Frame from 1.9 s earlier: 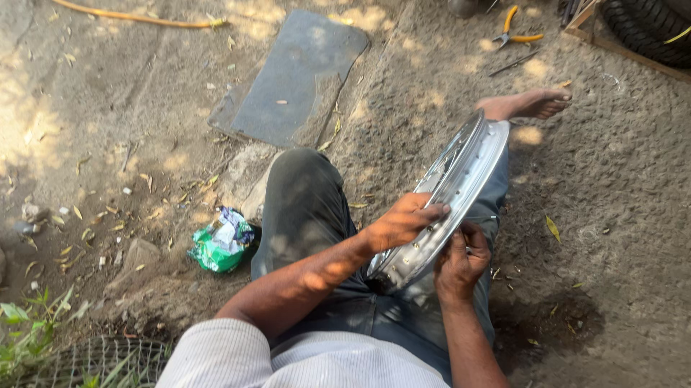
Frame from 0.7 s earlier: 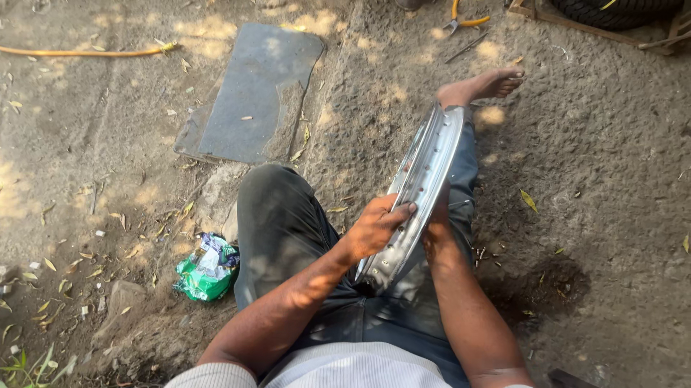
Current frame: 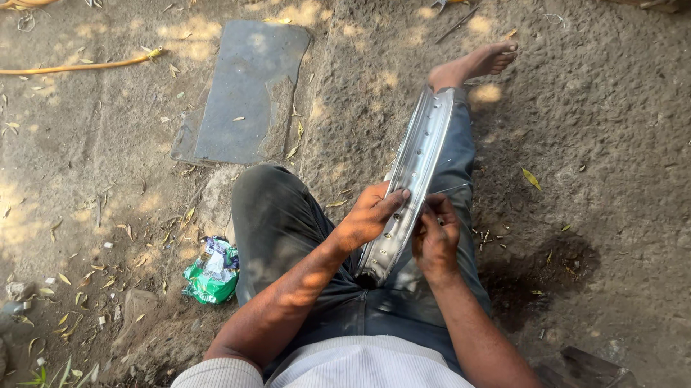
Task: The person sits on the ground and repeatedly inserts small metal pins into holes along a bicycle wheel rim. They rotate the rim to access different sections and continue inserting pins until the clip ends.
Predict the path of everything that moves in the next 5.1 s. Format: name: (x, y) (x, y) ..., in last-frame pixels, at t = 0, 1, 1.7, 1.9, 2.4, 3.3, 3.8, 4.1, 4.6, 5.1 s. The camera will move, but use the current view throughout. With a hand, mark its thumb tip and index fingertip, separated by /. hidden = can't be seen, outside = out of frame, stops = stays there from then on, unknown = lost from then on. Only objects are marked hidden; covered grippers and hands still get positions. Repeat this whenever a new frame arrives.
silver spoked wheel rim: (410, 185) (411, 186) (404, 178) (408, 179) (400, 192) (410, 195) (409, 194) (409, 193) (419, 200) (414, 197)
small silver wrench: hidden hidden hidden hidden (441, 227) (435, 211) hidden hidden hidden hidden
left hand: (405, 191)/(411, 205) (408, 194)/(416, 204) (413, 182)/(425, 187) (419, 185)/(425, 185) (413, 192)/(424, 196) (408, 213)/(414, 203) (403, 207)/(408, 214) (404, 206)/(408, 218) (410, 226)/(416, 216) (407, 212)/(412, 216)
right hand: (423, 203)/(425, 200) (428, 210)/(423, 198) (424, 205)/(421, 188) (422, 207)/(419, 189) (430, 221)/(429, 215) (451, 205)/(443, 205) (430, 222)/(425, 219) (427, 223)/(422, 218) (436, 170)/(423, 165) (428, 218)/(426, 211)

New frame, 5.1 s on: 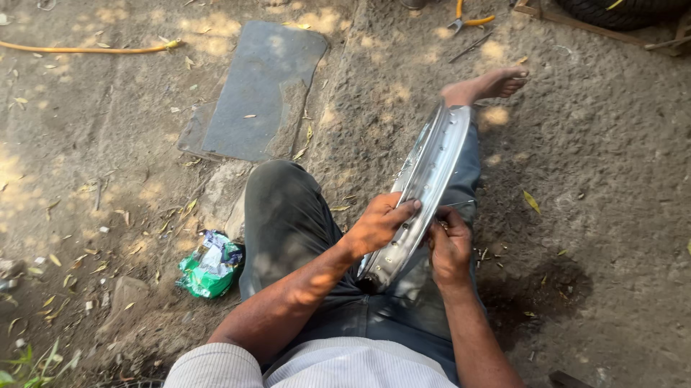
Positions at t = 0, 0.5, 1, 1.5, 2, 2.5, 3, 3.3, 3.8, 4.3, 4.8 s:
right hand: (434, 217)/(432, 210) (441, 214)/(438, 209) (436, 220)/(432, 215) (441, 196)/(435, 185) (438, 206)/(441, 197) (428, 227)/(427, 225) (427, 227)/(424, 219) (473, 174)/(454, 172) (432, 200)/(440, 189) (428, 229)/(435, 228) (427, 229)/(432, 225)

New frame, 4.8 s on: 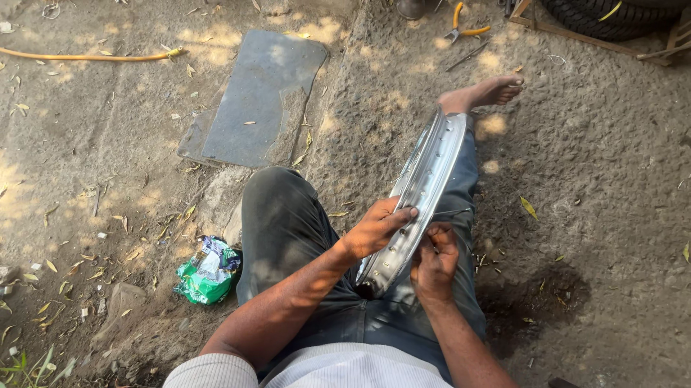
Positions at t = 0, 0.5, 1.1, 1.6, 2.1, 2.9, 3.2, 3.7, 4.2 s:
silver spoked wheel rim: (419, 200) (419, 200) (421, 200) (418, 199) (418, 201) (416, 197) (414, 198) (440, 183) (420, 198)
small silver wrench: hidden hidden (434, 237) (438, 219) (413, 221) (374, 224) (386, 183) (472, 220) (427, 236)
left hand: (414, 215)/(415, 223) (413, 212)/(414, 225) (417, 211)/(412, 222) (412, 210)/(412, 214) (411, 213)/(400, 172) (370, 224)/(373, 227) (378, 192)/(379, 187) (447, 237)/(458, 217) (418, 199)/(417, 202)
right hand: (425, 234)/(430, 230) (423, 235)/(424, 225) (435, 242)/(439, 235) (449, 215)/(450, 209) (403, 191)/(401, 187) (408, 191)/(409, 189) (449, 198)/(446, 203) (462, 224)/(465, 219) (422, 233)/(415, 224)

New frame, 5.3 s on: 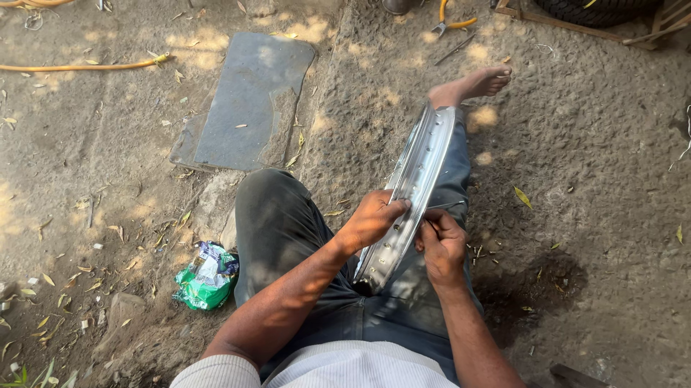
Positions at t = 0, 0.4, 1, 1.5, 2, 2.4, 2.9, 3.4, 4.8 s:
small silver wrench: (425, 223) (427, 225) (431, 222) (435, 219) (407, 207) (384, 197) (354, 185) (477, 237) (462, 221)
left hand: (406, 203)/(408, 215) (407, 203)/(408, 214) (407, 202)/(411, 215) (406, 202)/(408, 207) (403, 204)/(392, 167) (375, 225)/(385, 220) (350, 203)/(353, 195) (388, 184)/(391, 171) (404, 211)/(415, 200)
right hand: (421, 222)/(417, 217) (425, 226)/(420, 220) (420, 225)/(417, 218) (443, 225)/(444, 218) (401, 193)/(388, 182) (407, 183)/(398, 185) (443, 185)/(435, 201) (487, 216)/(460, 217) (457, 206)/(440, 214)

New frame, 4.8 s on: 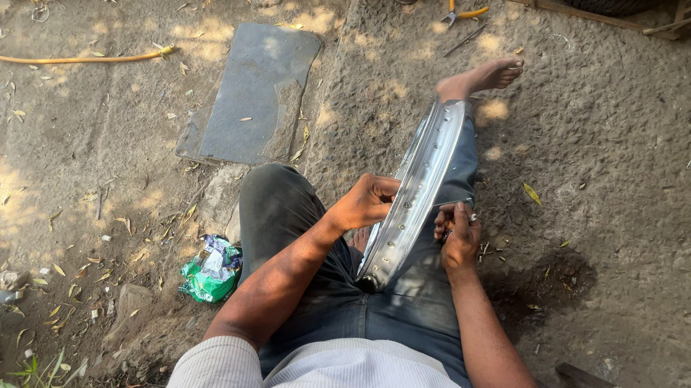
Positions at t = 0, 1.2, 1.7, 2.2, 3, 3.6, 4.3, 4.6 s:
left hand: (408, 209)/(419, 198) (415, 205)/(415, 197) (411, 206)/(409, 208) (410, 201)/(414, 211) (411, 202)/(409, 214) (407, 202)/(411, 211) (412, 203)/(413, 175) (411, 206)/(410, 160)
right hand: (463, 204)/(445, 212) (412, 216)/(409, 207) (413, 209)/(416, 201) (426, 221)/(427, 211) (415, 211)/(417, 202) (423, 228)/(424, 222) (432, 191)/(424, 174) (427, 193)/(412, 178)

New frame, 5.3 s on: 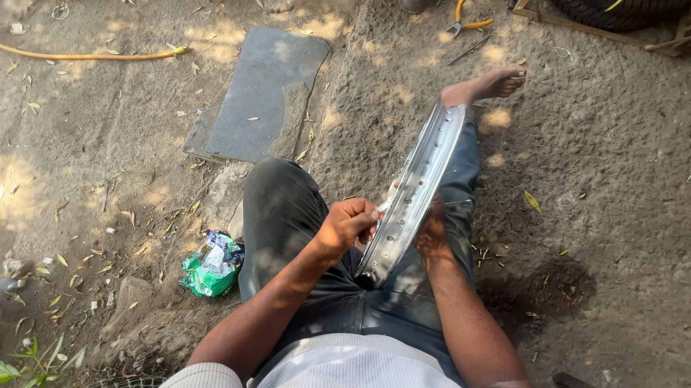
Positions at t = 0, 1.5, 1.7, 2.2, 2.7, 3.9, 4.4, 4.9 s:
small silver wrench: (382, 208) (467, 226) stops
left hand: (375, 210)/(377, 220) (402, 212)/(413, 209) (403, 211)/(413, 202) (401, 211)/(415, 202) (401, 208)/(412, 202) (410, 210)/(415, 204) (410, 211)/(424, 193) (410, 214)/(425, 200)
right hand: (427, 187)/(409, 191) (478, 208)/(454, 213) stops

